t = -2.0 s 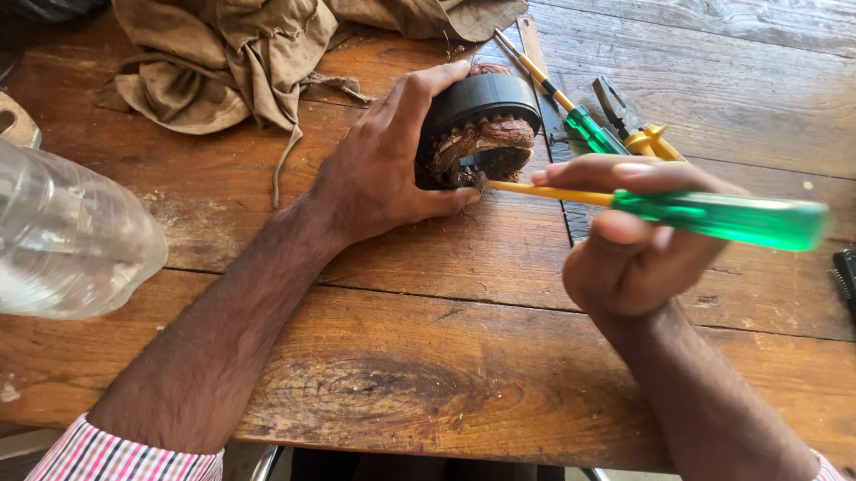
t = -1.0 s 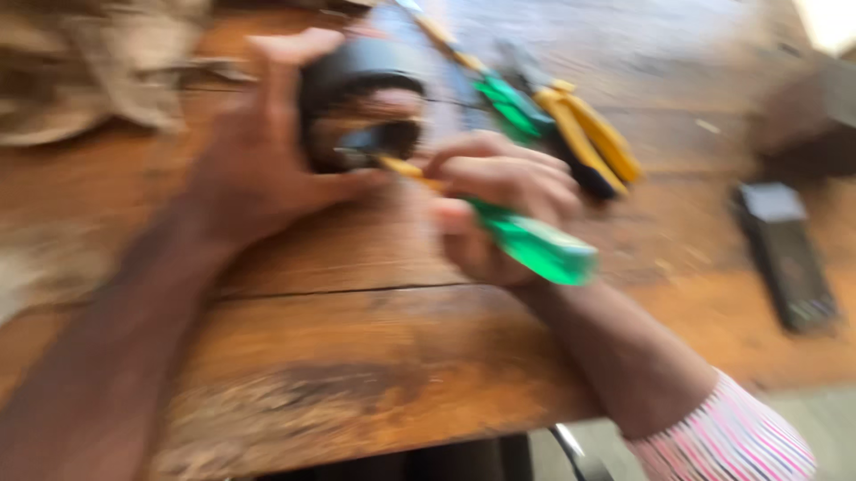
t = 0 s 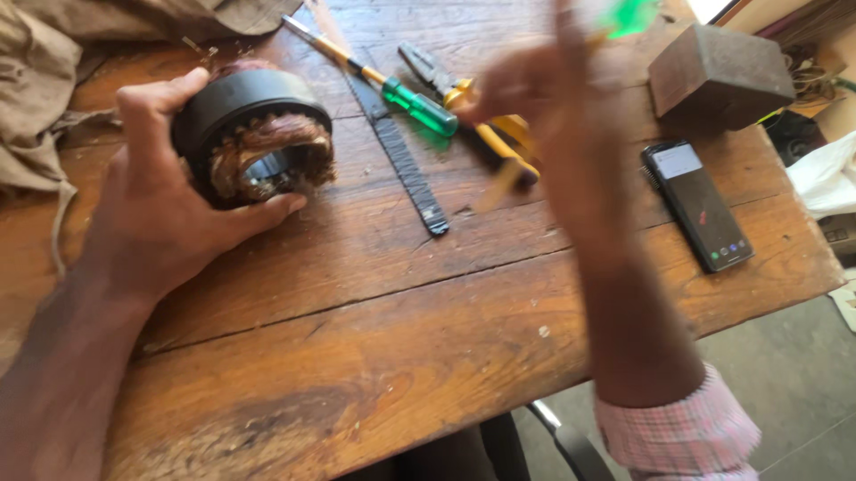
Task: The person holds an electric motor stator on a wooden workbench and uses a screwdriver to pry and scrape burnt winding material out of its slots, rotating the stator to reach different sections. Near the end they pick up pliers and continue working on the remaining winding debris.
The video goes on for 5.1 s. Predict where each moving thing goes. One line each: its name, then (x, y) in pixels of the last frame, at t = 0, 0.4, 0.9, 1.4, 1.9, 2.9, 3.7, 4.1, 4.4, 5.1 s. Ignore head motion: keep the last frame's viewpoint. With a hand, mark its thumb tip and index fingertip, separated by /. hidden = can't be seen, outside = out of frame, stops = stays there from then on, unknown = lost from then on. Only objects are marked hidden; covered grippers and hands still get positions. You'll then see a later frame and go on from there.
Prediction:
motor stator with copper windings: (254, 135) (271, 130) (263, 131) (278, 131) (284, 129) (265, 126) (268, 128) (271, 126) stops
long green-handled screwdriver with yellow shaft: (582, 67) (807, 99) (826, 116) (702, 136) (417, 255) (400, 248) (403, 235) (399, 231) (401, 241) (408, 223)
left hand: (292, 205)/(188, 95) (306, 196)/(208, 94) (304, 198)/(199, 97) (316, 197)/(205, 72) (332, 200)/(223, 87) (274, 181)/(240, 108) (281, 181)/(247, 105) (280, 180)/(251, 115) (280, 178)/(247, 120) (280, 171)/(245, 95)
right hand: (576, 23)/(503, 83) outside/(771, 116) outside/(785, 117) (704, 70)/(654, 105) (350, 214)/(358, 197) (334, 220)/(339, 207) (338, 210)/(334, 190) (323, 212)/(330, 187) (330, 211)/(324, 176) (338, 185)/(330, 204)

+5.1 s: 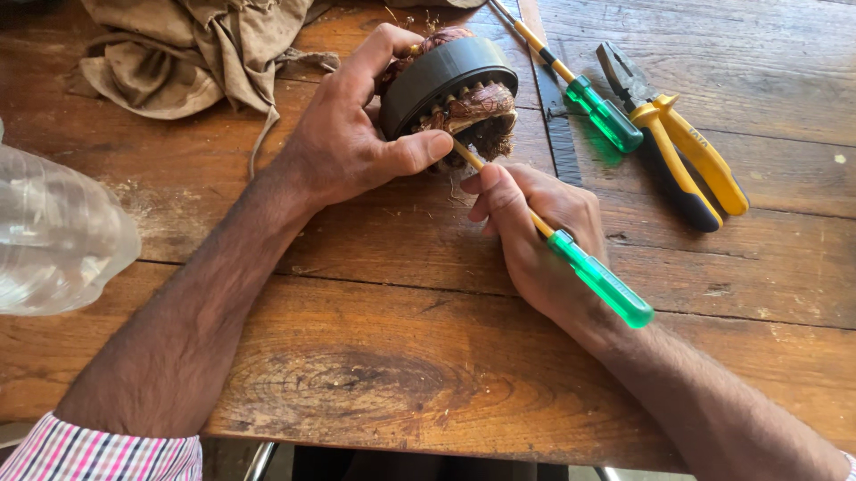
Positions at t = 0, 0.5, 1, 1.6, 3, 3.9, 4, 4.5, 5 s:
motor stator with copper windings: (449, 98) (449, 96) (449, 95) (450, 96) (427, 96) (435, 99) (434, 99) (434, 99) (442, 101)
long green-handled screwdriver with yellow shaft: (546, 230) (527, 237) (497, 255) (541, 242) (580, 252) outside outside outside outside
left hand: (441, 143)/(431, 63) (441, 145)/(432, 67) (443, 147)/(431, 68) (444, 147)/(435, 65) (391, 117)/(398, 35) (399, 119)/(413, 36) (399, 119)/(412, 35) (398, 117)/(413, 35) (407, 125)/(420, 42)
right hand: (490, 172)/(472, 187) (474, 183)/(472, 180) (457, 200)/(469, 196) (491, 180)/(498, 175) (542, 179)/(550, 198) outside outside outside outside

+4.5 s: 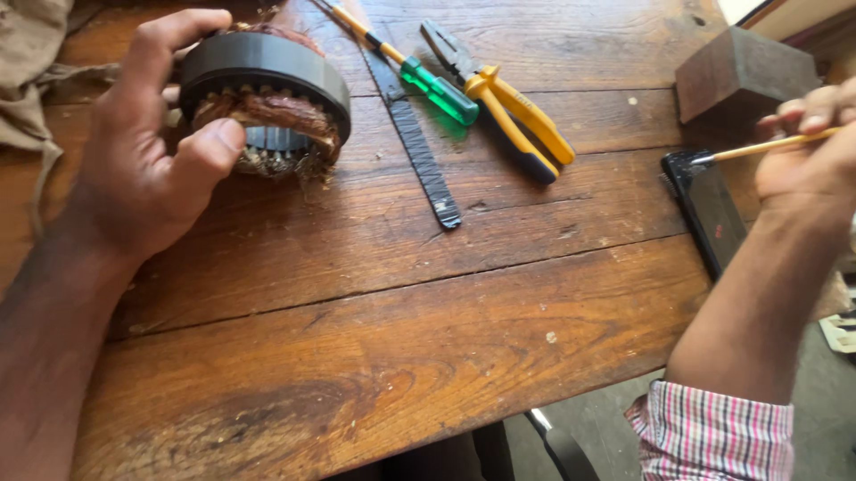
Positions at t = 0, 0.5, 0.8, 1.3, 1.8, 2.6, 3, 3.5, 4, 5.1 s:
motor stator with copper windings: (265, 102) (275, 102) (274, 102) (291, 94) (301, 114) (294, 102) (310, 103) (315, 105) stops
long green-handled screwdriver with yellow shaft: (832, 132) (784, 97) (620, 113) (441, 242) (547, 108) (580, 102) (548, 195) (550, 215) (573, 254) (497, 217)
left hand: (227, 128)/(219, 33) (241, 134)/(230, 40) (246, 133)/(227, 37) (298, 150)/(245, 56) (246, 97)/(216, 6) (336, 167)/(267, 19) (359, 215)/(264, 30) (362, 205)/(268, 27) (359, 209)/(273, 25) (359, 201)/(274, 20)
right hand: outside/(842, 114) outside/(797, 83) (673, 71)/(576, 89) (391, 193)/(394, 187) (570, 74)/(494, 65) (503, 97)/(535, 74) (447, 170)/(499, 141) (452, 165)/(494, 131) (434, 165)/(455, 142) (395, 160)/(429, 148)

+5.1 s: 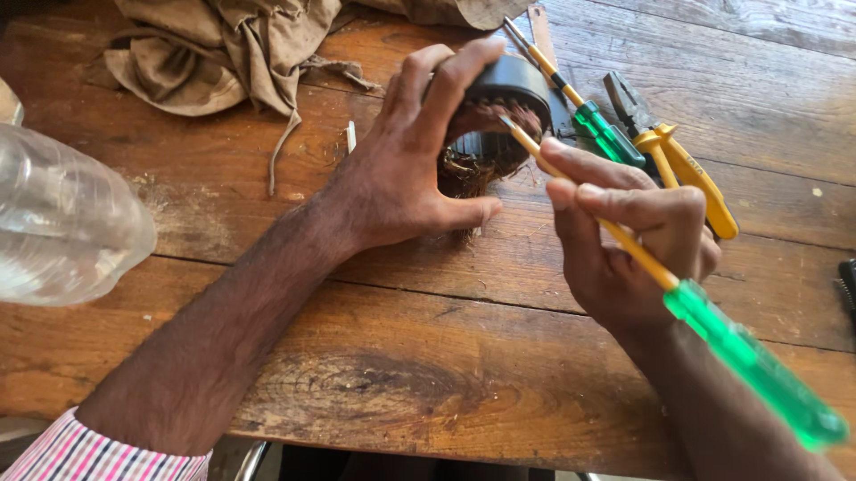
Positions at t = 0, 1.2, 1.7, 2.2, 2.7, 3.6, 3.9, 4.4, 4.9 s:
motor stator with copper windings: (495, 120) (499, 121) (498, 117) (500, 119) (476, 118) (481, 115) (480, 117) (486, 124) (498, 120)
long green-handled screwdriver with yellow shaft: (655, 270) (661, 294) (663, 279) (706, 262) (650, 279) outside outside outside (679, 319)
left hand: (494, 218)/(492, 49) (497, 218)/(491, 54) (504, 187)/(504, 52) (508, 186)/(504, 54) (482, 193)/(483, 55) (481, 187)/(477, 58) (484, 188)/(482, 60) (494, 188)/(496, 60) (492, 183)/(498, 58)
right hand: (564, 190)/(603, 187) (550, 223)/(541, 191) (543, 219)/(607, 204) (586, 199)/(646, 196) (534, 211)/(584, 208) outside outside outside (636, 258)/(611, 214)

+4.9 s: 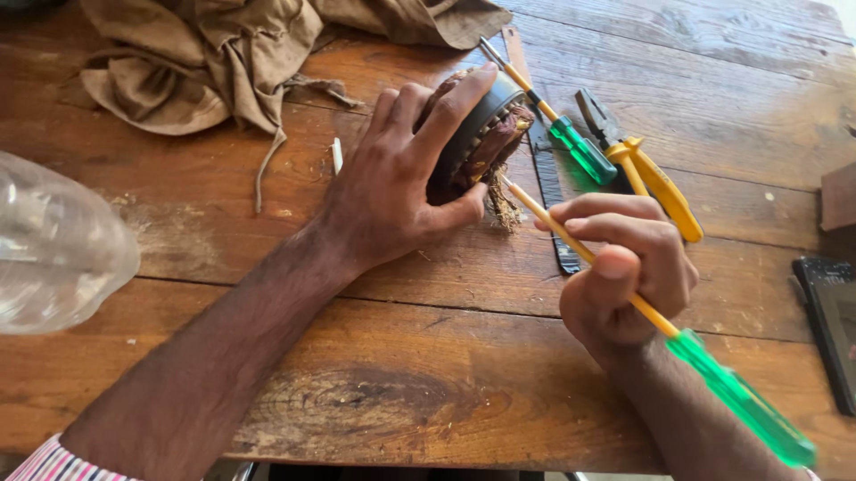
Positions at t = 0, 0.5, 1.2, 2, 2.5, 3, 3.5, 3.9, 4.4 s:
long green-handled screwdriver with yellow shaft: (655, 319) (635, 311) (623, 298) (607, 314) (615, 321) (644, 306) (660, 297) (631, 289) (620, 288)
left hand: (473, 195)/(477, 76) (496, 182)/(481, 72) (477, 179)/(466, 77) (488, 184)/(477, 80) (509, 184)/(479, 95) (499, 173)/(478, 89) (495, 176)/(487, 91) (485, 174)/(483, 79) (491, 158)/(486, 85)
right hand: (614, 264)/(588, 223) (580, 243)/(568, 225) (556, 209)/(558, 237) (535, 209)/(553, 235) (529, 207)/(536, 228) (552, 195)/(535, 231) (583, 186)/(578, 204) (556, 195)/(569, 189) (545, 197)/(558, 186)

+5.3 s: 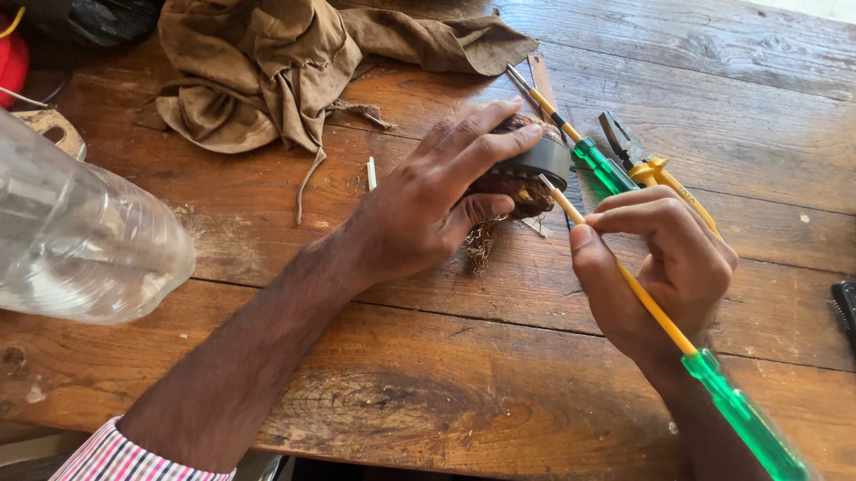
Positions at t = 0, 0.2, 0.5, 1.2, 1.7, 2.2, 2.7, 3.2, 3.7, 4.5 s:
motor stator with copper windings: (522, 166) (526, 171) (532, 179) (540, 198) (542, 199) (528, 179) (518, 162) (523, 166) (523, 165) (520, 151)
long green-handled screwdriver with yellow shaft: (675, 334) (692, 331) (722, 317) (780, 271) (776, 261) (762, 275) (735, 276) (736, 273) (682, 315) (629, 313)
left hand: (503, 204)/(540, 132) (505, 205)/(546, 142) (519, 220)/(557, 157) (514, 217)/(575, 197) (516, 222)/(575, 195) (519, 220)/(555, 153) (512, 200)/(523, 120) (519, 212)/(536, 131) (519, 207)/(540, 135) (538, 187)/(544, 108)
right hand: (590, 230)/(604, 229) (589, 230)/(603, 223) (599, 235)/(601, 226) (611, 217)/(622, 190) (614, 218)/(619, 194) (623, 192)/(643, 185) (613, 217)/(608, 202) (610, 221)/(608, 206) (572, 230)/(571, 226) (553, 210)/(548, 211)

